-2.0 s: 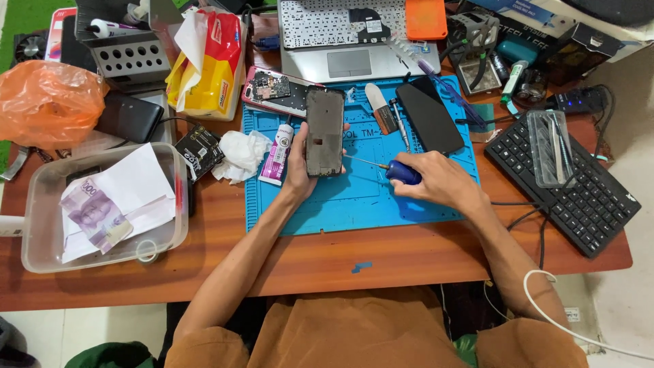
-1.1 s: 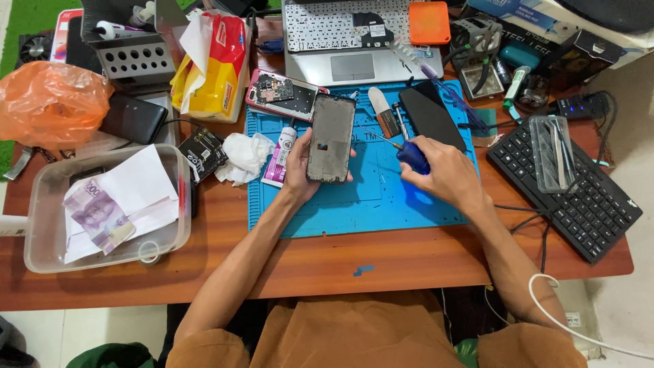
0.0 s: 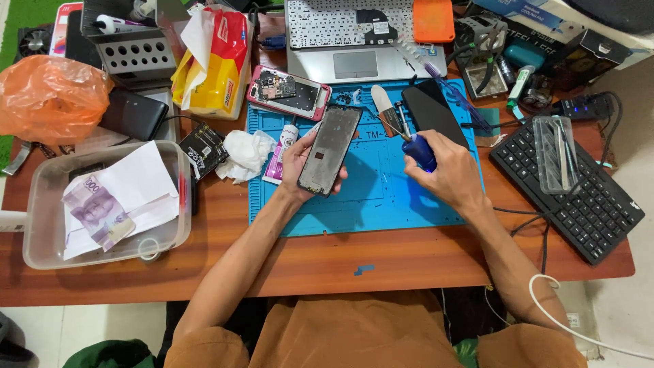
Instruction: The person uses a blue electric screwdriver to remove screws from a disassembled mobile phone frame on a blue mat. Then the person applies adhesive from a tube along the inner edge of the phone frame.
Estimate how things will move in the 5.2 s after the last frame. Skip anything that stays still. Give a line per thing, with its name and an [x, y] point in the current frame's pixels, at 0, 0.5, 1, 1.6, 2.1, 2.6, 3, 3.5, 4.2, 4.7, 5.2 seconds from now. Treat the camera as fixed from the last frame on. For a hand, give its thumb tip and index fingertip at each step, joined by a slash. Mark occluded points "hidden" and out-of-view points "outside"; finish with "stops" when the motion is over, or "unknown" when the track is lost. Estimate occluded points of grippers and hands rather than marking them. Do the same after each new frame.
gray phone frame: [329, 149] [338, 149] [376, 180] [415, 197] [415, 197] [415, 197] [415, 197] [415, 197] [428, 183] [394, 126] [425, 167]
blue electric screwdriver: [421, 154] [424, 158] [407, 185] [410, 187] [417, 182] [438, 175] [429, 172] [433, 171] [427, 179] [418, 169] [422, 171]
left hand: [317, 132]/[345, 141] [319, 119]/[352, 130] [363, 155]/[368, 168] [353, 156]/[353, 153] [346, 153]/[349, 148] [294, 117]/[296, 115] [336, 112]/[331, 124] [352, 90]/[347, 86] [376, 163]/[384, 153] [354, 158]/[352, 132] [331, 147]/[378, 155]
right hand: [405, 156]/[415, 140] [408, 163]/[407, 155] [391, 177]/[376, 168] [394, 186]/[384, 183] [402, 183]/[394, 184] [422, 175]/[413, 177] [412, 169]/[402, 168] [413, 168]/[411, 173] [409, 181]/[403, 180] [400, 167]/[393, 155] [408, 163]/[394, 158]

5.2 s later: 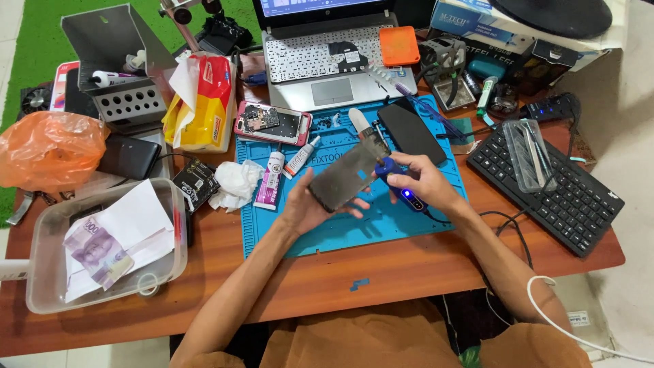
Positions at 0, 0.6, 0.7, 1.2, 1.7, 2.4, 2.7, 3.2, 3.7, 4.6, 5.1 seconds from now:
gray phone frame: [346, 176] [327, 200] [316, 191] [299, 182] [295, 185] [300, 186] [301, 185] [302, 187] [304, 187] [298, 182] [296, 183]
blue electric screwdriver: [400, 183] [387, 191] [391, 184] [391, 182] [388, 182] [387, 187] [386, 192] [387, 194] [388, 198] [386, 206] [394, 183]
left hand: [312, 169]/[358, 172] [321, 160]/[364, 188] [305, 155]/[350, 174] [293, 147]/[336, 158] [296, 148]/[337, 160] [299, 156]/[339, 158] [298, 153]/[335, 157] [296, 145]/[335, 153] [292, 142]/[331, 150] [284, 144]/[328, 152] [287, 145]/[331, 154]
right hand: [385, 177]/[373, 173] [371, 201]/[364, 192] [376, 193]/[373, 184] [376, 188]/[380, 172] [371, 186]/[376, 173] [371, 195]/[377, 180] [371, 199]/[376, 184] [373, 204]/[375, 189] [375, 211]/[373, 194] [377, 219]/[369, 202] [382, 191]/[380, 175]

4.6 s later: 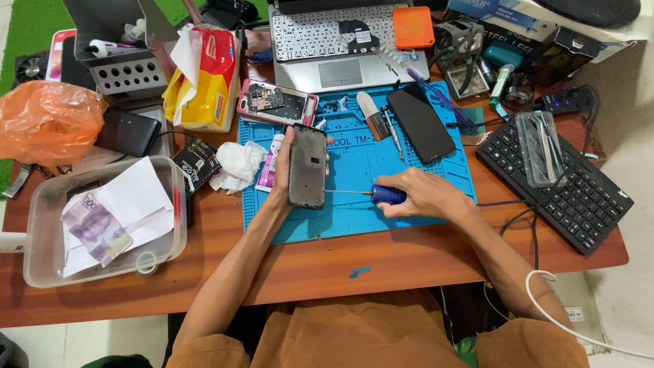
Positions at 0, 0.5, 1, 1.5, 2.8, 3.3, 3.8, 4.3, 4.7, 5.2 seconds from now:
gray phone frame: [308, 167] [310, 168] [321, 171] [320, 173] [320, 172] [318, 170] [317, 168] [315, 168] [311, 164] [330, 172]
blue electric screwdriver: [391, 195] [401, 172] [396, 176] [396, 179] [397, 184] [396, 187] [396, 191] [397, 196] [399, 173] [399, 169]
left hand: [289, 126]/[334, 137] [292, 127]/[337, 140] [307, 131]/[335, 141] [316, 134]/[337, 146] [312, 130]/[335, 141] [306, 129]/[331, 138] [305, 130]/[330, 138] [300, 127]/[330, 135] [289, 126]/[330, 135] [326, 147]/[321, 128]
right hand: [381, 208]/[373, 190] [388, 180]/[386, 163] [383, 186]/[384, 169] [380, 189]/[384, 172] [383, 196]/[383, 176] [381, 200]/[382, 178] [384, 205]/[379, 182] [386, 212]/[378, 188] [385, 190]/[385, 165] [391, 182]/[389, 154]

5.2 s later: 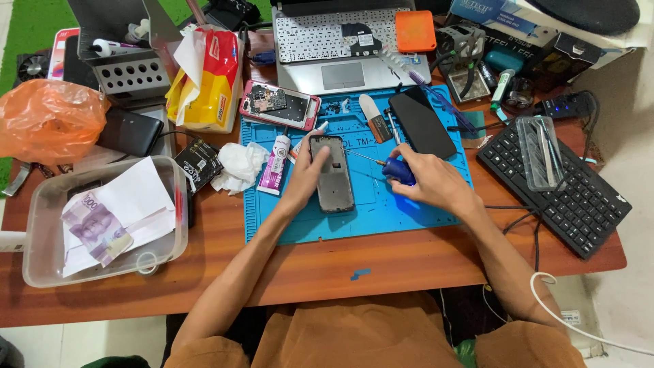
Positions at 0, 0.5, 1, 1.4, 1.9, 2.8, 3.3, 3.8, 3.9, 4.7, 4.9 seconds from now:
gray phone frame: [332, 174] [350, 195] stops
left hand: [328, 149]/[324, 130] [341, 160]/[339, 151] [343, 159]/[344, 151] [340, 162]/[341, 163] [336, 161]/[337, 161] [318, 145]/[321, 150] [331, 129]/[331, 131] [331, 129]/[326, 132] [322, 126]/[329, 127] [297, 143]/[286, 123] [298, 143]/[288, 125]
right hand: [393, 185]/[391, 157] [392, 186]/[389, 160] [393, 192]/[386, 166] [395, 192]/[387, 166] [395, 195]/[386, 167] [399, 186]/[398, 159] [395, 175]/[401, 154] [392, 172]/[401, 149] stops

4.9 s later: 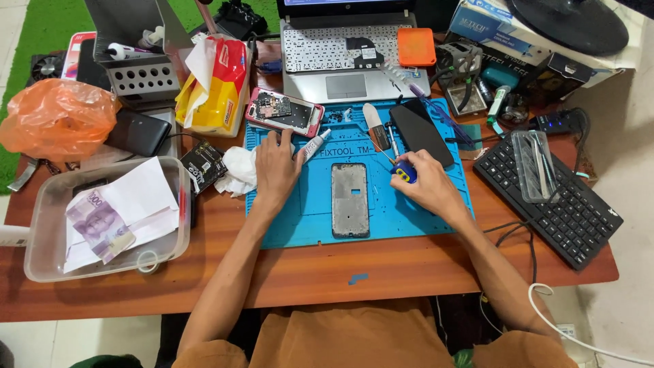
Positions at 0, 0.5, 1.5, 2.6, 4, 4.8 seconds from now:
blue electric screwdriver: [407, 174] [429, 167] [470, 147] [464, 158] stops
purple and white adhesive tube: hidden hidden [330, 167] [392, 162] [396, 163] [388, 171]
left hand: [300, 149]/[291, 132] [294, 149]/[292, 132] [330, 145]/[326, 121] [353, 168]/[349, 170] [356, 175]/[361, 184] [350, 162]/[344, 194]
right hand: [391, 178]/[399, 163] [408, 160]/[411, 147] [453, 143]/[470, 134] [417, 141]/[405, 179] [419, 147]/[390, 160] [398, 167]/[378, 159]

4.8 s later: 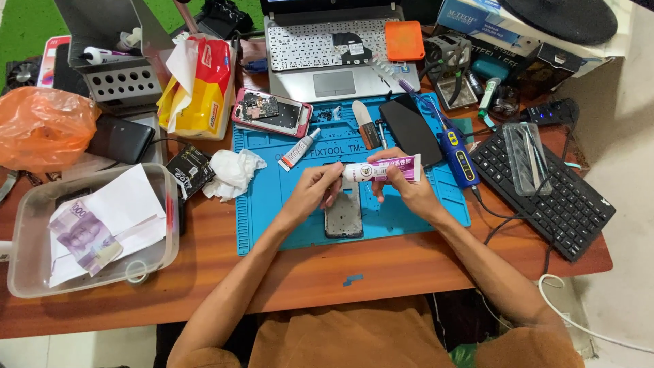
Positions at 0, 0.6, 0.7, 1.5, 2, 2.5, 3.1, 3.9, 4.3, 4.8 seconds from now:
purple and white adhesive tube: [380, 171] [401, 153] [401, 152] [386, 157] [384, 162] [383, 163] [360, 184] [374, 172] [378, 169] [383, 163]
left hand: [341, 162]/[336, 196] [308, 160]/[304, 155] [309, 163]/[305, 155] [323, 160]/[324, 156] [335, 165]/[340, 159] [335, 163]/[339, 164] [326, 163]/[330, 162] [318, 153]/[332, 153] [325, 162]/[325, 165] [324, 158]/[333, 156]
right hand: [391, 167]/[370, 159] [414, 143]/[392, 141] [415, 144]/[394, 139] [400, 153]/[377, 144] [405, 154]/[375, 151] [403, 157]/[374, 153] [366, 205]/[350, 186] [373, 193]/[360, 168] [377, 184]/[365, 161] [386, 171]/[374, 151]

